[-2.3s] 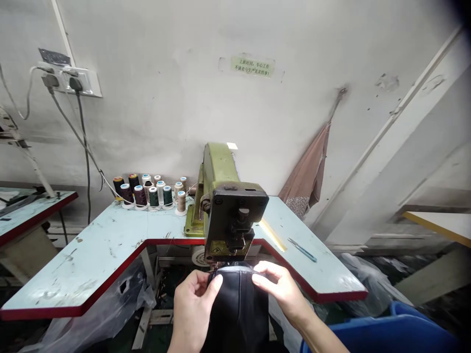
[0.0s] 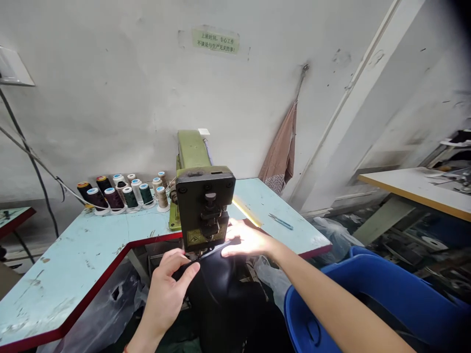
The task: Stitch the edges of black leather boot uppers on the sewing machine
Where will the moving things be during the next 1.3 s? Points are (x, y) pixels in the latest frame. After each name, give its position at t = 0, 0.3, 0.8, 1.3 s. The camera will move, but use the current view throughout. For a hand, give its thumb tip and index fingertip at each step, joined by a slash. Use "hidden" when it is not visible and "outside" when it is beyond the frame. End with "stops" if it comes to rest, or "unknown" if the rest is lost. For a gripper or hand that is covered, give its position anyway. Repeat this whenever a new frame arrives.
black leather boot upper: (224, 294) (221, 294) (199, 300) (203, 305)
left hand: (197, 263)/(190, 272) (189, 265)/(183, 274) (157, 266)/(156, 275) (199, 262)/(189, 270)
right hand: (222, 255)/(227, 250) (233, 252)/(231, 252) (207, 264)/(211, 255) (201, 264)/(202, 244)

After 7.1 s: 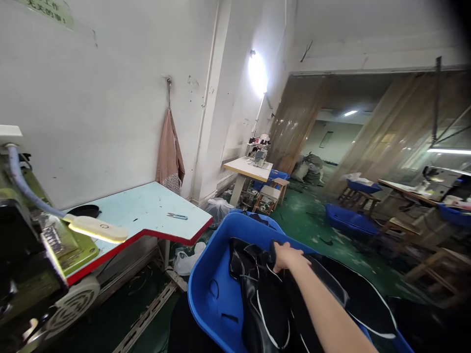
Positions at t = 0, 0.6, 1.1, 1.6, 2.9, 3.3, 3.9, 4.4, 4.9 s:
black leather boot upper: (288, 289) outside outside outside outside outside outside (92, 350) outside
right hand: (278, 272)/(273, 247) outside outside (86, 305)/(110, 292) outside/(33, 348) unknown

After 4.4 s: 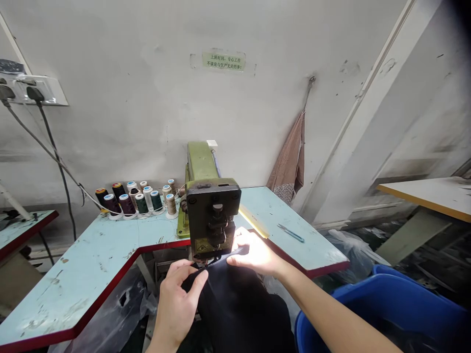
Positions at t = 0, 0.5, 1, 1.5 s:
black leather boot upper: (235, 306) (212, 310) (216, 306) (192, 302)
left hand: (205, 271)/(200, 278) (185, 269)/(182, 278) (199, 269)/(190, 280) (186, 270)/(177, 279)
right hand: (227, 258)/(238, 260) (213, 270)/(220, 268) (222, 271)/(222, 266) (210, 274)/(211, 276)

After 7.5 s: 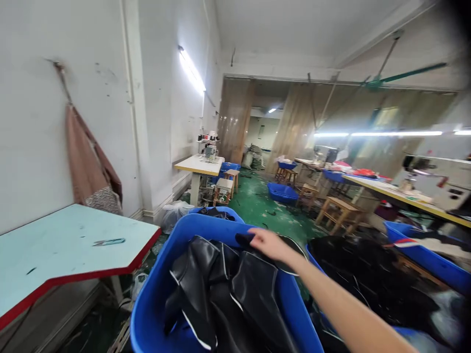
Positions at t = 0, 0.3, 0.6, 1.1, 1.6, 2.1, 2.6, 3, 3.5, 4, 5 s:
black leather boot upper: (195, 289) (190, 281) (101, 341) outside outside outside hidden hidden hidden outside hidden
black boot piece with white edging: (278, 252) (230, 254) stops
right hand: (257, 243)/(254, 235) (195, 246)/(194, 241) (131, 316)/(121, 326) outside outside outside outside outside unknown

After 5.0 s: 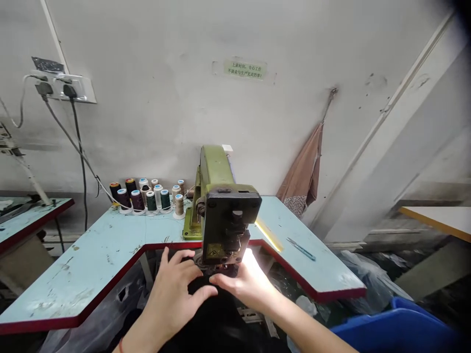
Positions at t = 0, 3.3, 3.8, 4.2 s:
black leather boot upper: hidden outside outside (244, 328)
right hand: (213, 275)/(211, 263) outside outside (268, 330)/(263, 326)

